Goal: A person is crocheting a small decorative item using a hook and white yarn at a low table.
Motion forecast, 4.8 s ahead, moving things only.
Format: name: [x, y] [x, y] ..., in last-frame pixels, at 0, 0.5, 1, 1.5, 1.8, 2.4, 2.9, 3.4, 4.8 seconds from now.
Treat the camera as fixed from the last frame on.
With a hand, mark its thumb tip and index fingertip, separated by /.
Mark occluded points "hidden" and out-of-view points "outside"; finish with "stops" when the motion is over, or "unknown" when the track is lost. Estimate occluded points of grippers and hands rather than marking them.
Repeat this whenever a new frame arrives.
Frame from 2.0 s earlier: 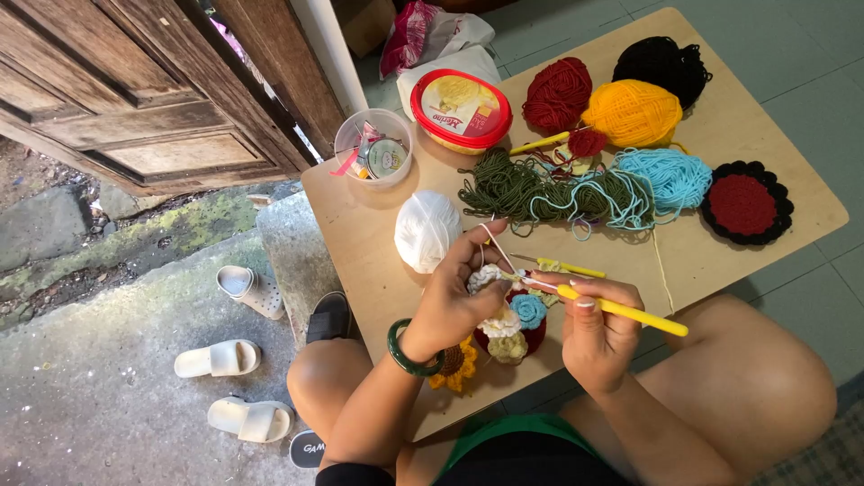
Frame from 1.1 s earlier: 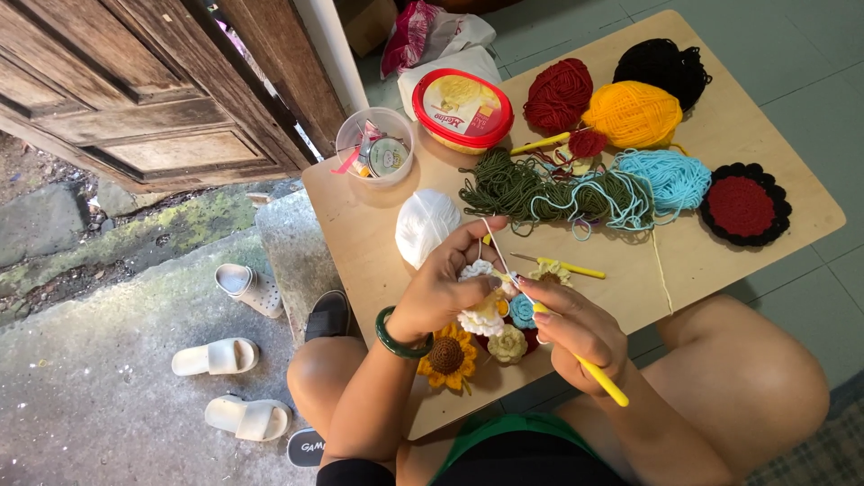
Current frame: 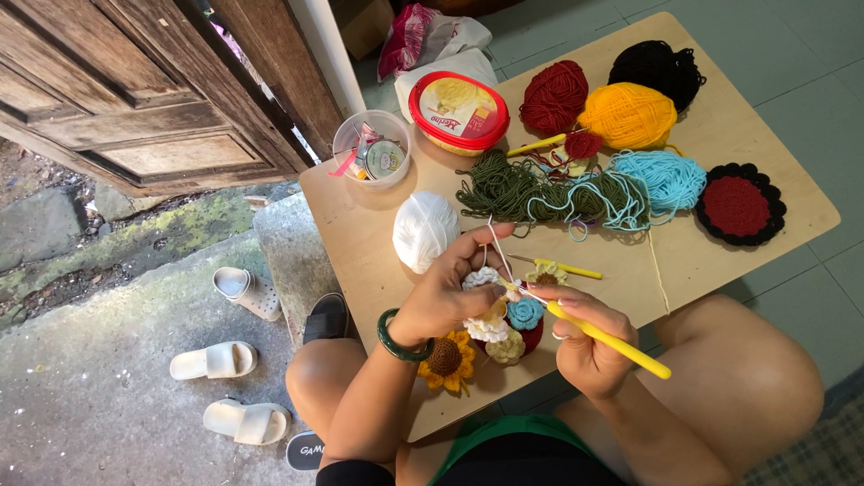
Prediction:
yellow-handled crochet hook: [599, 336] [585, 343] [586, 341] [597, 323] [607, 300] [609, 296] [618, 317] [601, 332] [608, 293]
white and yellow crochet flower: [486, 304] [481, 301] [474, 305] [473, 313] [475, 314] [500, 301] [519, 308] [508, 311] [488, 316]
left hand: [503, 297]/[511, 229] [497, 291]/[502, 222] [489, 293]/[502, 229] [489, 305]/[511, 244] [493, 310]/[514, 246] [497, 308]/[510, 211] [527, 299]/[504, 210] [532, 300]/[501, 209] [511, 305]/[497, 205]
right hand: [560, 320]/[561, 306] [551, 322]/[545, 314] [548, 323]/[539, 322] [569, 319]/[552, 314] [591, 300]/[573, 297] [596, 303]/[568, 293] [599, 325]/[576, 310] [575, 334]/[558, 318] [597, 293]/[577, 292]

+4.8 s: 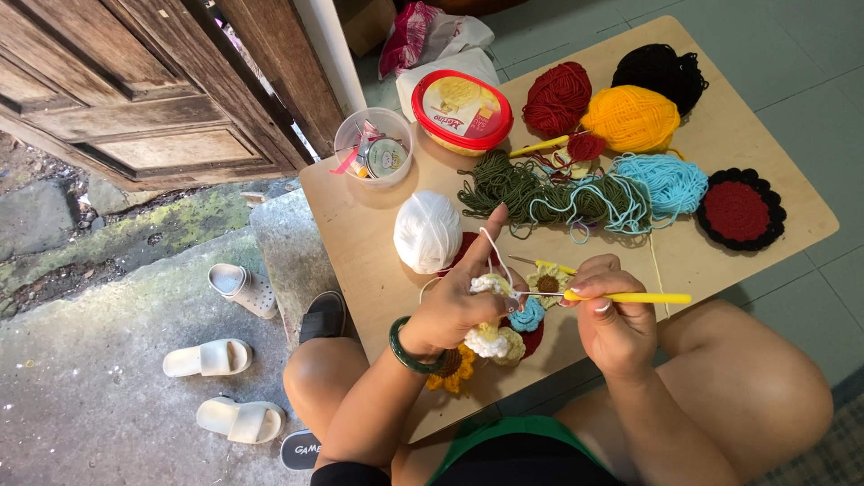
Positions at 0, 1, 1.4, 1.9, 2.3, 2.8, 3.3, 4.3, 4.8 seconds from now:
yellow-handled crochet hook: [613, 297] [569, 333] [617, 285] [613, 291] [613, 291] [592, 328] [584, 340] [599, 311] [593, 331]
white and yellow crochet flower: [491, 319] [507, 314] [546, 297] [558, 335] [545, 332] [529, 326] [526, 335] [512, 330] [514, 341]
left hand: [515, 308]/[502, 207] [524, 296]/[491, 204] [515, 289]/[519, 246] [523, 303]/[516, 279] [509, 290]/[533, 296] [540, 294]/[531, 248] [541, 312]/[536, 255] [523, 302]/[533, 249] [525, 323]/[537, 309]
right hand: [602, 298]/[581, 295] [547, 321]/[537, 305] [600, 287]/[586, 284] [599, 296]/[581, 298] [598, 298]/[580, 300] [563, 318]/[554, 306] [553, 331]/[542, 331] [581, 312]/[577, 298] [569, 323]/[566, 317]

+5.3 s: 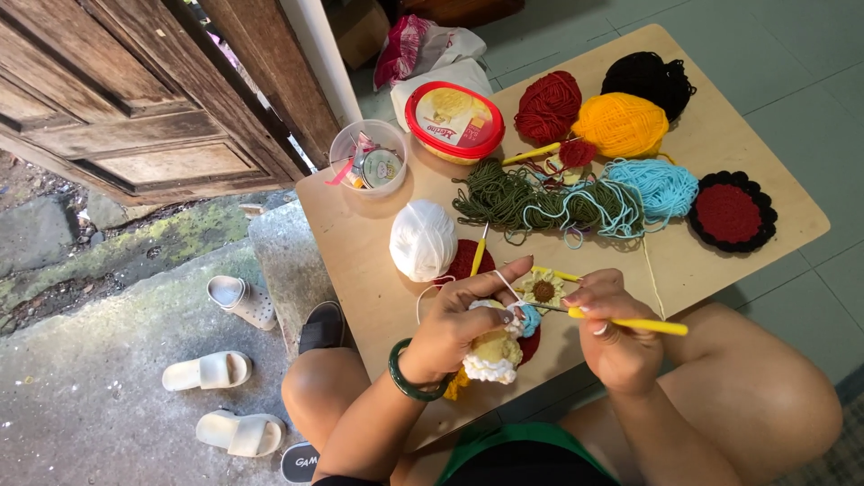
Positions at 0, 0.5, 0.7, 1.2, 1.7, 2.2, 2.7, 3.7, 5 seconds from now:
yellow-handled crochet hook: [614, 320] [559, 352] [577, 352] [610, 326] [596, 312] [601, 303] [604, 287] [611, 333] [566, 376]
white and yellow crochet flower: [491, 343] [517, 341] [521, 353] [489, 351] [497, 353] [526, 334] [526, 325] [513, 300] [510, 324]
left hand: [509, 319]/[526, 265] [523, 310]/[517, 243] [534, 330]/[545, 268] [507, 333]/[534, 274] [514, 335]/[541, 269] [532, 312]/[517, 241] [530, 308]/[503, 236] [508, 291]/[490, 247] [503, 303]/[484, 246]
right hand: [596, 319]/[581, 314] [547, 352]/[533, 335] [547, 343]/[547, 336] [591, 325]/[578, 322] [585, 321]/[573, 311] [585, 303]/[571, 302] [594, 290]/[582, 287] [572, 320]/[564, 316] [543, 350]/[541, 348]

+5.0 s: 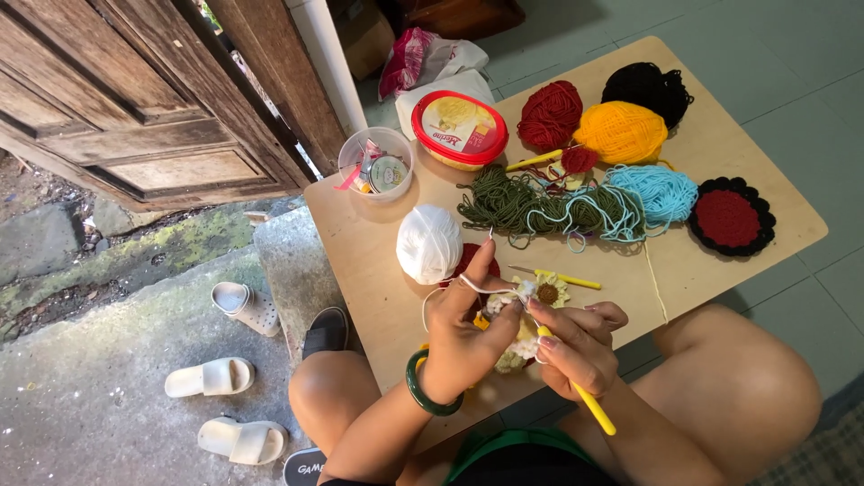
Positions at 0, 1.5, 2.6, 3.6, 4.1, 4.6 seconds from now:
yellow-handled crochet hook: [571, 374] [610, 357] [608, 290] [605, 312] [611, 330] [611, 318]
white and yellow crochet flower: [516, 324] [507, 333] [513, 321] [502, 343] [495, 359] [496, 369]
left hand: [509, 303]/[490, 247] [516, 317]/[473, 222] [531, 311]/[507, 231] [521, 329]/[510, 236] [515, 357]/[532, 257] [520, 364]/[553, 273]
right hand: [549, 349]/[546, 347] [586, 347]/[578, 342] [611, 290]/[589, 289] [594, 314]/[578, 314] [586, 341]/[568, 339] [589, 329]/[571, 334]

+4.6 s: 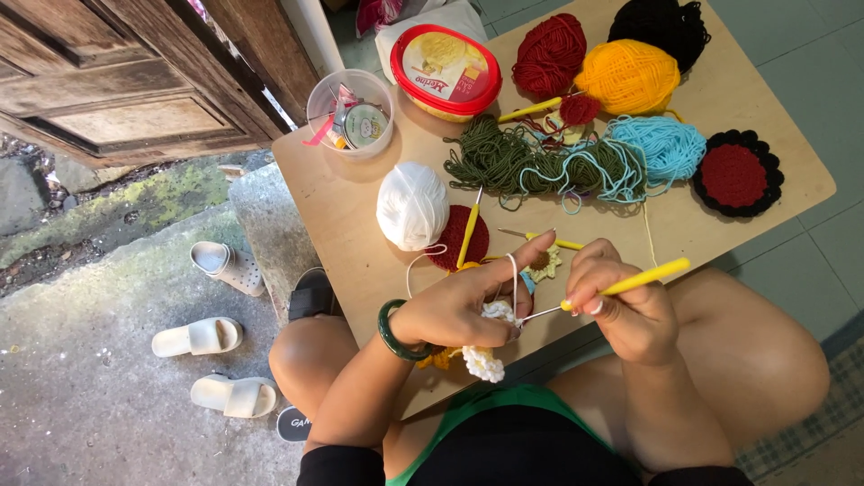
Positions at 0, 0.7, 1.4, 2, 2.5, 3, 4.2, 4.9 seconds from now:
yellow-handled crochet hook: [613, 288] [584, 269] [587, 243] [577, 237] [578, 220] [582, 232] [569, 234] [593, 228]
white and yellow crochet flower: [487, 340] [521, 292] [521, 261] [524, 266] [529, 253] [528, 254] [511, 245] [533, 236]
left hand: [513, 335]/[552, 237] [530, 287]/[493, 190] [536, 291]/[489, 192] [537, 293]/[492, 199] [514, 266]/[511, 263] [528, 274]/[532, 235] [508, 268]/[507, 231] [453, 292]/[478, 237]
right hand: [590, 300]/[569, 303] [568, 273]/[552, 260] [574, 238]/[558, 233] [566, 233]/[549, 229] [576, 215]/[556, 215] [579, 227]/[560, 224] [538, 228]/[544, 221] [575, 221]/[566, 210]

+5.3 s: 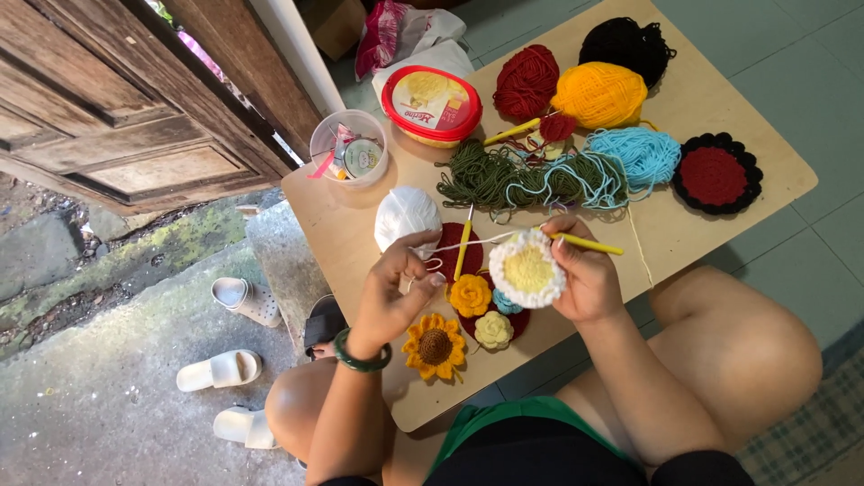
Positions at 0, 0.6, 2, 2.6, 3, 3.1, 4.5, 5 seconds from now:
yellow-handled crochet hook: [575, 240] [548, 273] [545, 307] [533, 327] [561, 322] [562, 320] [577, 296] [598, 308]
white and yellow crochet flower: [527, 270] [516, 319] [483, 310] [492, 320] [473, 324] [469, 323] [489, 308] [480, 319]
left hand: [442, 280]/[427, 288] [479, 301]/[463, 285] [499, 293]/[496, 254] [504, 297]/[489, 236] [489, 297]/[465, 223] [481, 297]/[457, 223] [490, 301]/[459, 215] [486, 313]/[469, 222]
right hand: [561, 238]/[552, 228] [529, 285]/[525, 275] [515, 304]/[510, 285] [513, 313]/[503, 314] [534, 320]/[528, 308] [535, 319]/[527, 305] [564, 298]/[549, 284] [580, 312]/[565, 309]

